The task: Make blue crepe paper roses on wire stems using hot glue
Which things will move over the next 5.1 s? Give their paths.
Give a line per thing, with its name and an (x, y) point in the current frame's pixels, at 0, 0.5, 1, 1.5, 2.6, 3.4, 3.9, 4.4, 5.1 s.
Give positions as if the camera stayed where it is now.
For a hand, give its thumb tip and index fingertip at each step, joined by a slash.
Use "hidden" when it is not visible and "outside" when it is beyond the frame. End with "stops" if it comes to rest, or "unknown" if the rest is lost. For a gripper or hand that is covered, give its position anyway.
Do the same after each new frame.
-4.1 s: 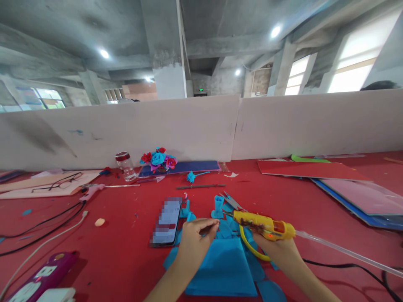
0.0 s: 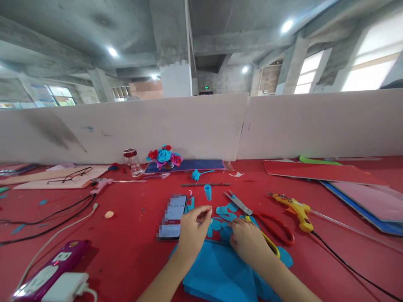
blue paper rosebud on wire stem: (208, 193) (204, 191) (213, 195) (216, 196) (218, 197) (222, 200) (226, 203) stops
blue crepe paper petal: hidden (222, 242) (230, 192) (225, 198) (223, 198) hidden hidden hidden hidden
left hand: (211, 211)/(214, 209) (213, 210)/(214, 210) (224, 221)/(225, 222) (227, 224)/(228, 224) (227, 221)/(228, 222) (230, 228)/(229, 227) (230, 232)/(232, 233) stops
right hand: (236, 233)/(229, 230) (226, 242)/(227, 242) (232, 195)/(233, 199) (227, 202)/(231, 209) (225, 202)/(227, 208) (239, 202)/(227, 200) (238, 204)/(234, 212) (237, 205)/(237, 213) (231, 202)/(230, 206)

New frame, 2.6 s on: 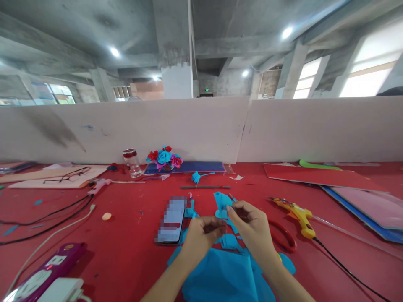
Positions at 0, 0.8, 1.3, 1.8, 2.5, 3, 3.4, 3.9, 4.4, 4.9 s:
blue paper rosebud on wire stem: (220, 201) (224, 204) (229, 207) (229, 207) (227, 206) (227, 206) (227, 205) (227, 206) (225, 211) (217, 218)
left hand: (230, 227)/(230, 227) (232, 233)/(231, 233) (232, 238)/(234, 238) (231, 238)/(233, 238) (231, 239)/(234, 238) (230, 238)/(233, 239) (230, 238)/(233, 238) (230, 237)/(232, 237) (224, 224)/(230, 228) (219, 221)/(226, 223)
right hand: (227, 206)/(229, 212) (242, 207)/(230, 205) (241, 209)/(237, 217) (240, 210)/(240, 218) (234, 207)/(233, 211) unknown

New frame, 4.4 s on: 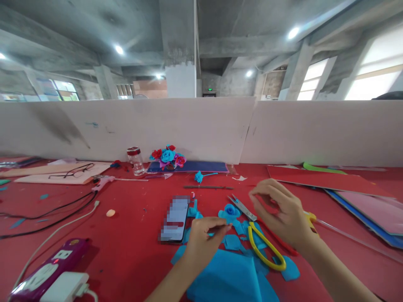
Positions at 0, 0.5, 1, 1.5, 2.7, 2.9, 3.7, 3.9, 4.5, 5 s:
blue paper rosebud on wire stem: (230, 212) (222, 219) (226, 207) (228, 205) (220, 212) stops
left hand: (229, 225)/(235, 229) (224, 222)/(231, 224) (239, 231)/(243, 234) (196, 202)/(194, 197) (214, 214)/(217, 213) (214, 214)/(217, 215) (217, 218)/(221, 219) stops
right hand: (253, 197)/(249, 198) (235, 228)/(231, 222) (229, 224)/(225, 234) (232, 222)/(227, 224) (231, 228)/(231, 238) (230, 227)/(229, 236) (233, 230)/(231, 240) (232, 229)/(229, 239) (231, 230)/(230, 243) (231, 229)/(233, 245)

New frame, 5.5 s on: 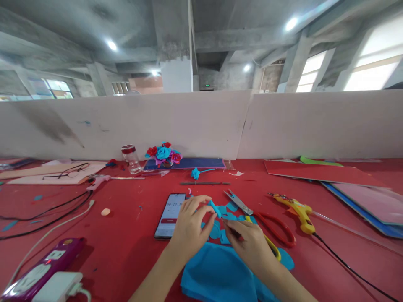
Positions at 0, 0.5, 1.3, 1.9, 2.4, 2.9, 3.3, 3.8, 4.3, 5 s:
blue paper rosebud on wire stem: (215, 209) (216, 206) (216, 208) (216, 210) (216, 210) (218, 206) (223, 206) (227, 228) (221, 211) (215, 196)
left hand: (212, 214)/(214, 215) (202, 203)/(202, 203) (206, 209)/(206, 206) (213, 216)/(218, 210) (214, 217)/(219, 213) (204, 211)/(208, 210) (203, 208)/(205, 201) (219, 226)/(226, 206) (226, 220)/(229, 239) (223, 214)/(228, 219)
right hand: (228, 227)/(221, 231) (226, 221)/(224, 232) (229, 224)/(223, 224) (236, 225)/(223, 218) (233, 224)/(222, 223) (229, 217)/(230, 231) (231, 215)/(230, 229) (232, 220)/(223, 227) (226, 222)/(223, 233) (221, 219)/(218, 231)

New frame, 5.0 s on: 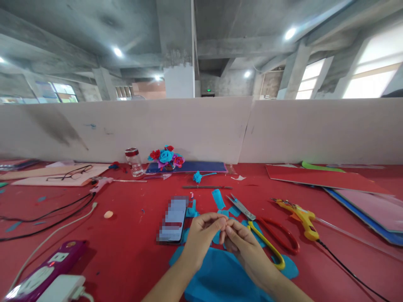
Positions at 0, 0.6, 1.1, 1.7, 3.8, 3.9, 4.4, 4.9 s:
yellow hot glue gun: (301, 215) (301, 215) (301, 215) (301, 215) hidden (288, 195) (273, 195) (265, 214)
blue paper rosebud on wire stem: (219, 200) (217, 202) (217, 200) (223, 196) (211, 196) (211, 196) (215, 195) (219, 198)
left hand: (227, 218)/(232, 223) (223, 216)/(224, 222) (219, 212)/(218, 217) (215, 209)/(215, 221) (221, 212)/(219, 220) (219, 211)/(217, 220) (217, 209)/(213, 221) (219, 212)/(216, 222)
right hand: (225, 224)/(223, 235) (226, 229)/(225, 237) (227, 228)/(228, 235) (232, 225)/(232, 231) unknown

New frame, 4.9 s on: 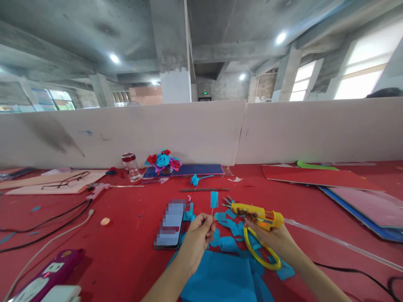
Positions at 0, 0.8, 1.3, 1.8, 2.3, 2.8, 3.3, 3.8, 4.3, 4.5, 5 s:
yellow hot glue gun: (258, 216) (255, 218) (253, 220) (256, 218) (256, 219) (258, 220) (257, 222) (254, 224) (257, 220) (259, 221) (260, 222)

